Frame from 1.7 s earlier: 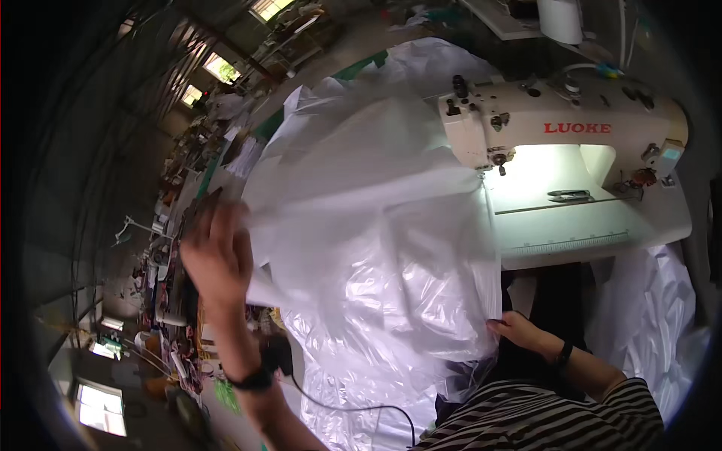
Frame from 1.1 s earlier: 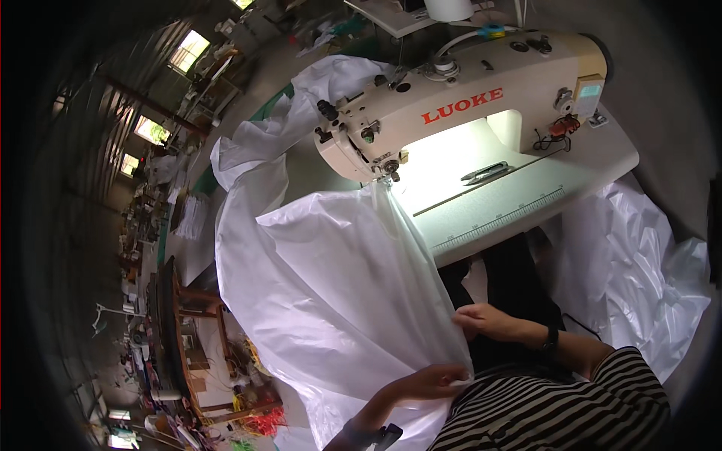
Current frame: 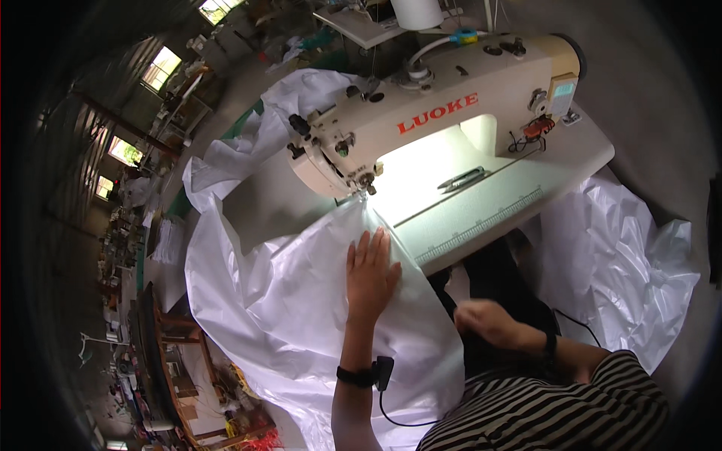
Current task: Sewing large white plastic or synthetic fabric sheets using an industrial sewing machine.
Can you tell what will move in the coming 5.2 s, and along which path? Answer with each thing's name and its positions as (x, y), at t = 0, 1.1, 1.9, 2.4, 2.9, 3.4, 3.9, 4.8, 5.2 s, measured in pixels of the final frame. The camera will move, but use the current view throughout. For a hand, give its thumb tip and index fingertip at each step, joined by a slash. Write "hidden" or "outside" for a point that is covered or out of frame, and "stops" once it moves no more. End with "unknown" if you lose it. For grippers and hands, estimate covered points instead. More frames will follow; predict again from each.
large white plastic sheet: (322, 299) (317, 299) (316, 292) (315, 291) (309, 293) (301, 288) (291, 285) (321, 302) (320, 306)
left hand: (396, 264)/(384, 236) (385, 239)/(384, 220) (377, 236)/(378, 220) (378, 240)/(378, 222) (373, 238)/(373, 221) (364, 228)/(366, 213) (354, 220)/(357, 205) (382, 371)/(357, 352) (387, 406)/(382, 400)
right hand: (452, 315)/(456, 322) (397, 238)/(408, 230) (396, 214)/(384, 204) (384, 217)/(378, 208) (396, 250)/(390, 235) (390, 243)/(384, 225) (382, 237)/(377, 221) (441, 329)/(440, 319) (439, 391)/(441, 383)

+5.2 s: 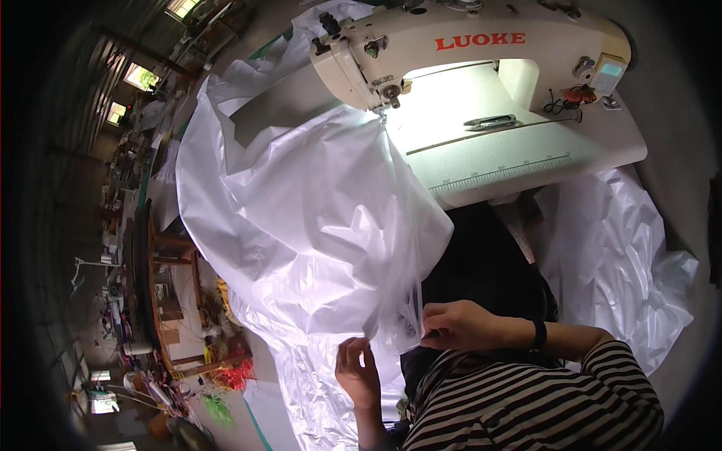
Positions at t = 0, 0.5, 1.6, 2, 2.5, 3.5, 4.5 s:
large white plastic sheet: (316, 225) (318, 235) (310, 250) (310, 247) (309, 237) (288, 197) (308, 212)
left hand: (365, 349)/(362, 342) (389, 363)/(393, 360) (387, 368)/(384, 364) (418, 371)/(419, 362) (434, 355)/(435, 355) (400, 222)/(401, 220) (292, 279)/(287, 287)
right hand: (425, 343)/(429, 335) (411, 392)/(397, 384) (446, 388)/(445, 379) (433, 388)/(428, 381) (406, 290)/(394, 281) (404, 184)/(401, 164) (428, 343)/(417, 343)

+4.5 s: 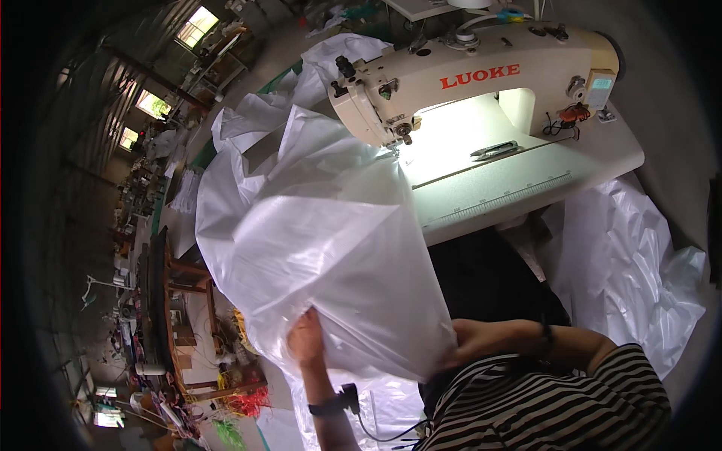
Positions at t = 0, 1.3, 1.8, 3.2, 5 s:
large white plastic sheet: (327, 242) (321, 267) (320, 259) (330, 249) (332, 285)
left hand: (312, 307)/(306, 314) (308, 373)/(297, 361) (327, 309)/(317, 292) (409, 331)/(407, 330) (405, 385)/(408, 378)
right hand: (445, 362)/(434, 362) (472, 331)/(471, 335) (451, 312)/(453, 314) (452, 302)/(449, 291) (433, 407)/(407, 397)

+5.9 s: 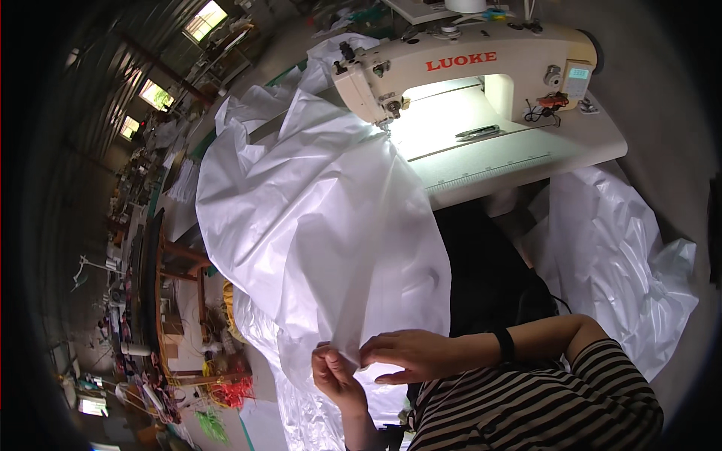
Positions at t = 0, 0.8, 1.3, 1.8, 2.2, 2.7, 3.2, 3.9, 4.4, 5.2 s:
large white plastic sheet: (318, 231) (319, 233) (319, 236) (316, 228) (313, 212) (306, 209) (304, 206) (314, 207) (310, 211) (308, 201)
left hand: (326, 352)/(339, 353) (407, 357)/(398, 357) (426, 363)/(426, 355) (441, 353)/(439, 354) (445, 358)/(442, 354) (421, 281)/(423, 282) (431, 251)/(431, 242) (374, 287)/(368, 280) (391, 283)/(387, 282) (323, 246)/(315, 236)
right hand: (382, 383)/(364, 362) (436, 344)/(442, 334) (438, 389)/(448, 377) (428, 254)/(405, 261) (408, 194)/(405, 171) (405, 183)/(401, 165) (412, 195)/(411, 175) (427, 241)/(421, 209) (416, 215)/(410, 188) (402, 175)/(395, 153)

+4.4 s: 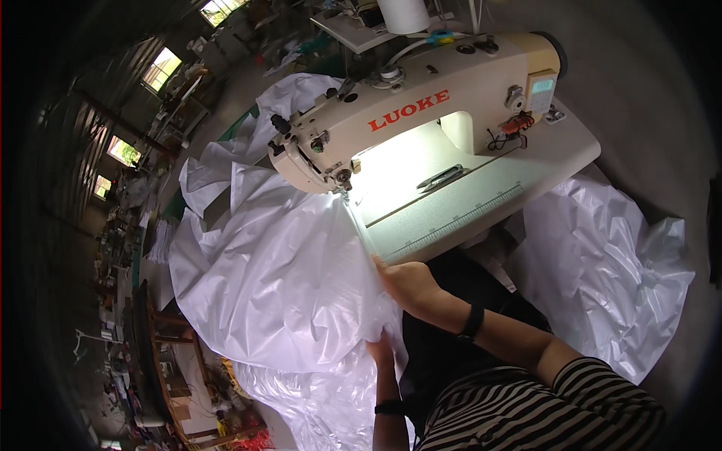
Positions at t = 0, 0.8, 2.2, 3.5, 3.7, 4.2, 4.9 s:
large white plastic sheet: (284, 282) (278, 280) (275, 282) (273, 293) (276, 291) (296, 312) (307, 319)
left hand: (379, 330)/(375, 330) (303, 322)/(293, 314) (364, 243)/(366, 227) (345, 301)/(349, 276) (352, 362)/(352, 338) (338, 375)/(319, 369) (311, 407)/(318, 407)
right hand: (388, 276)/(377, 250) (368, 232)/(356, 210) (357, 180)/(360, 182) (387, 329)/(394, 319) (394, 348)/(388, 346) (457, 286)/(454, 275) (430, 281)/(424, 278)

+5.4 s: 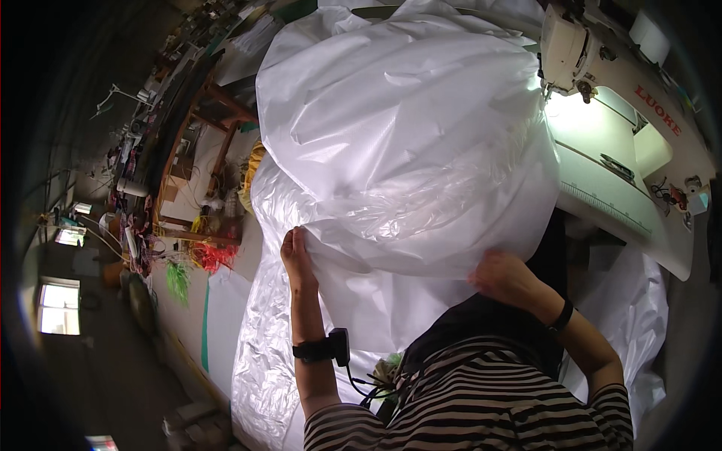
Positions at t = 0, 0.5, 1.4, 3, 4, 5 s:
large white plastic sheet: (389, 169) (390, 173) (412, 161) (398, 121) (413, 90) (454, 111)
left hand: (299, 226)/(309, 228) (286, 228)/(289, 234) (367, 309)/(367, 272) (447, 243)/(444, 230) (347, 196)/(343, 168) (479, 346)/(495, 340)
right hand: (472, 298)/(469, 282) (596, 238)/(589, 240) (523, 267)/(531, 262) (588, 240)/(603, 225) (482, 226)/(491, 192) (505, 306)/(499, 298)

